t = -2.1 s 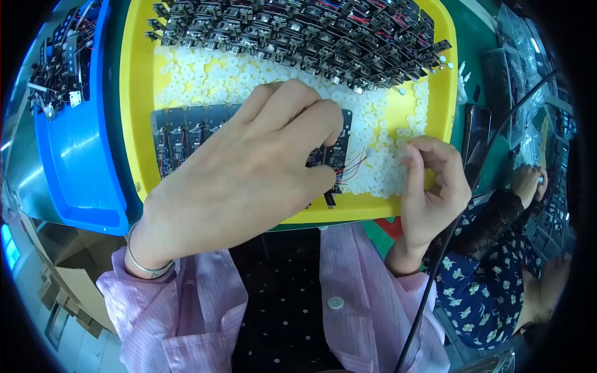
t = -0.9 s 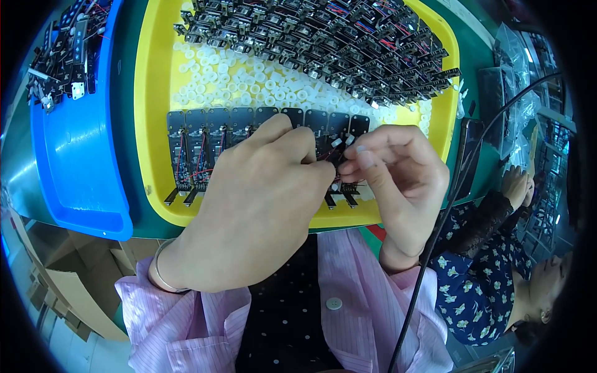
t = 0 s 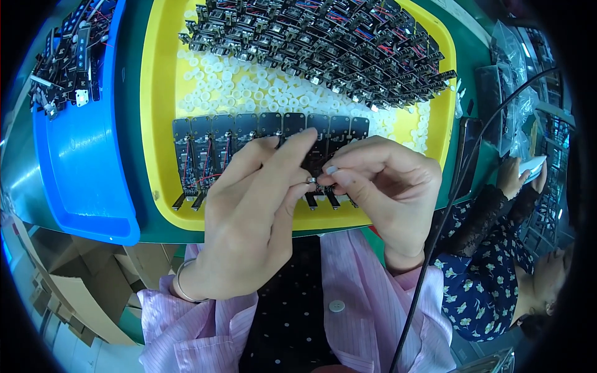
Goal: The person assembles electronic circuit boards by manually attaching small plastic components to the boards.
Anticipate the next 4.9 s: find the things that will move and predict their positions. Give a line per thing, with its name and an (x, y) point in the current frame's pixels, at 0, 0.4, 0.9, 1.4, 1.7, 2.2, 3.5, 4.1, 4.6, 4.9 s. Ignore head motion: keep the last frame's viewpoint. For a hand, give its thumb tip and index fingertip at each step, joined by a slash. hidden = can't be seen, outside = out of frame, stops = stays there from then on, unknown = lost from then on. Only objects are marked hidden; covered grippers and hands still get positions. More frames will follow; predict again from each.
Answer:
small white plastic cap: (331, 171) (317, 182) (337, 164) (357, 147) (357, 147) (357, 147) hidden hidden hidden hidden
small white plastic cap: hidden hidden hidden hidden hidden hidden (320, 141) (310, 158) (310, 164) (306, 153)
left hand: (291, 191)/(312, 148) (294, 190)/(297, 126) (289, 191)/(306, 180) (277, 150)/(274, 140) (272, 152)/(271, 140) (283, 159)/(277, 152) (285, 159)/(282, 142) (294, 168)/(295, 164) (297, 171)/(295, 154) (288, 172)/(289, 157)
right hand: (336, 173)/(335, 160) (323, 186)/(320, 175) (329, 191)/(320, 180) (398, 170)/(403, 159) (400, 169)/(403, 159) (370, 180)/(380, 166) (326, 145)/(323, 131) (323, 160)/(319, 153) (324, 162)/(313, 160) (321, 163)/(309, 157)

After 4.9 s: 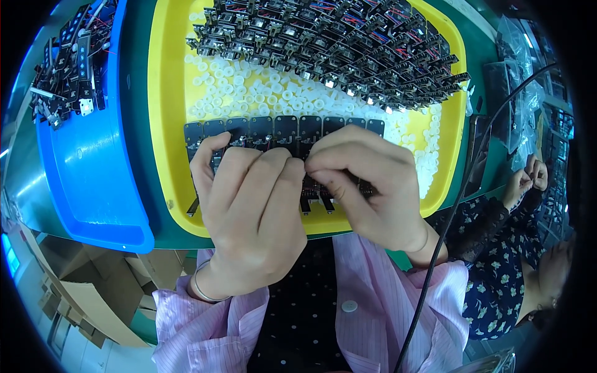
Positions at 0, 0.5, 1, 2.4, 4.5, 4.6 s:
small white plastic cap: (308, 158) (299, 141) (299, 141) (299, 141) hidden hidden
left hand: (291, 177)/(292, 164) (241, 147)/(237, 121) (267, 174)/(276, 159) (283, 198)/(289, 174) (238, 171)/(239, 151) (231, 162)/(228, 140)
right hand: (324, 167)/(312, 162) (412, 161)/(412, 145) (418, 161)/(419, 157) (395, 154)/(391, 143) (405, 158)/(403, 144) (412, 163)/(412, 148)

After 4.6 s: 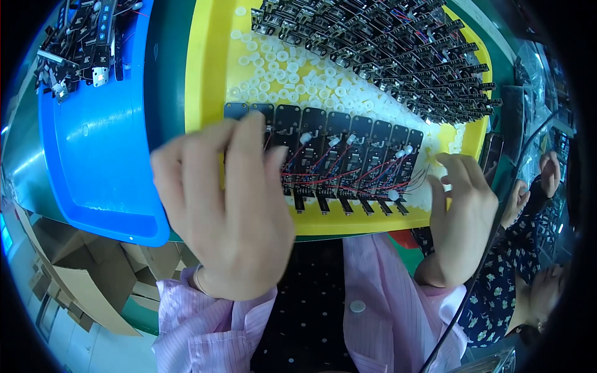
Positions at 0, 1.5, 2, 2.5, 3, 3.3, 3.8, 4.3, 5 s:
small white plastic cap: hidden (278, 167) (277, 152) (277, 136) (277, 136) (277, 136) hidden hidden hidden
small white plastic cap: hidden hidden hidden hidden hidden (420, 170) (270, 167) (273, 170) (269, 163)
left hand: (270, 155)/(274, 131) (257, 175)/(245, 149) (256, 179)/(259, 167) (233, 138)/(231, 117) (239, 139)/(240, 121) (252, 153)/(262, 140) (254, 173)/(238, 161) (258, 172)/(248, 159) (258, 169)/(252, 153)
right hand: (435, 173)/(437, 160) (287, 168)/(282, 163) (296, 174)/(280, 169) (433, 177)/(434, 163) (447, 169)/(451, 165) (421, 164)/(423, 151) (279, 164)/(276, 158) (294, 171)/(281, 166) (290, 161)/(276, 152)

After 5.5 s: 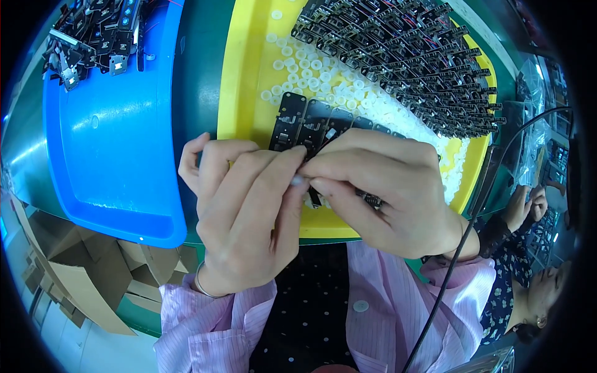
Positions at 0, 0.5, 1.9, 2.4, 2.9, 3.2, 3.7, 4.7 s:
black circuit board panel with wires: (347, 159) (339, 154) (71, 134) (72, 129) (83, 110) (80, 97) (53, 127) (63, 144)
narrow black circuit board: hidden hidden hidden hidden hidden (88, 87) (89, 187) (97, 192)
left hand: (286, 179)/(297, 160) (253, 170)/(275, 124) (77, 166)/(65, 160) (74, 154)/(66, 147) (88, 140)/(93, 141) (85, 135)/(91, 138) (53, 169)/(69, 168) (64, 175)/(67, 171)
right hand: (330, 181)/(314, 173) (390, 221)/(397, 207) (94, 117)/(95, 112) (89, 125)/(92, 109) (98, 124)/(97, 103) (103, 107)/(103, 91) (75, 162)/(93, 149) (74, 165)/(69, 141)

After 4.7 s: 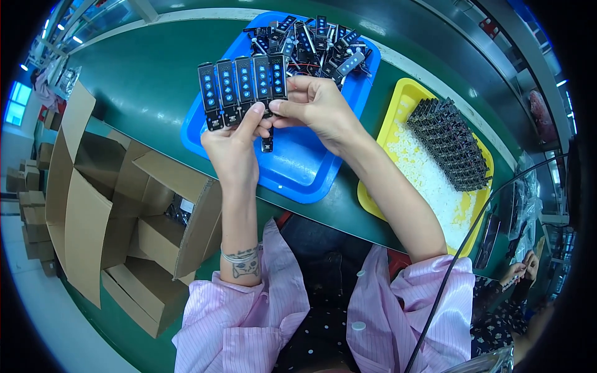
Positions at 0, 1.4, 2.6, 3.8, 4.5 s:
black circuit board panel with wires: (243, 89) (258, 78) hidden hidden hidden
black circuit board panel with wires: hidden hidden (462, 135) (427, 199) (430, 194)
left hand: (256, 103)/(257, 103) (250, 103)/(258, 105) (388, 163)/(388, 144) (345, 139)/(340, 113) (442, 232)/(450, 227)
right hand: (270, 105)/(270, 91) (253, 100)/(255, 98) (482, 178)/(485, 173) (425, 239)/(433, 228) (456, 236)/(460, 225)

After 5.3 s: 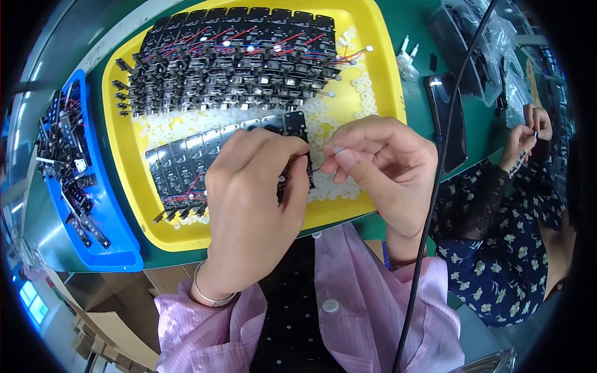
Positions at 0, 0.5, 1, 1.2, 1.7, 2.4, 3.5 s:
small white plastic cap: (338, 149) (319, 156) (304, 162) (309, 166) (307, 173) hidden hidden
left hand: (291, 163)/(298, 151) (285, 166)/(288, 131) (283, 174)/(280, 127) (285, 180)/(286, 130) (290, 180)/(280, 137) (292, 187)/(296, 163) (279, 180)/(283, 162)
right hand: (339, 154)/(336, 140) (308, 182)/(302, 171) (310, 165)/(305, 156) (314, 167)/(308, 157) (319, 168)/(313, 163) (317, 179)/(313, 170) (344, 168)/(342, 143)

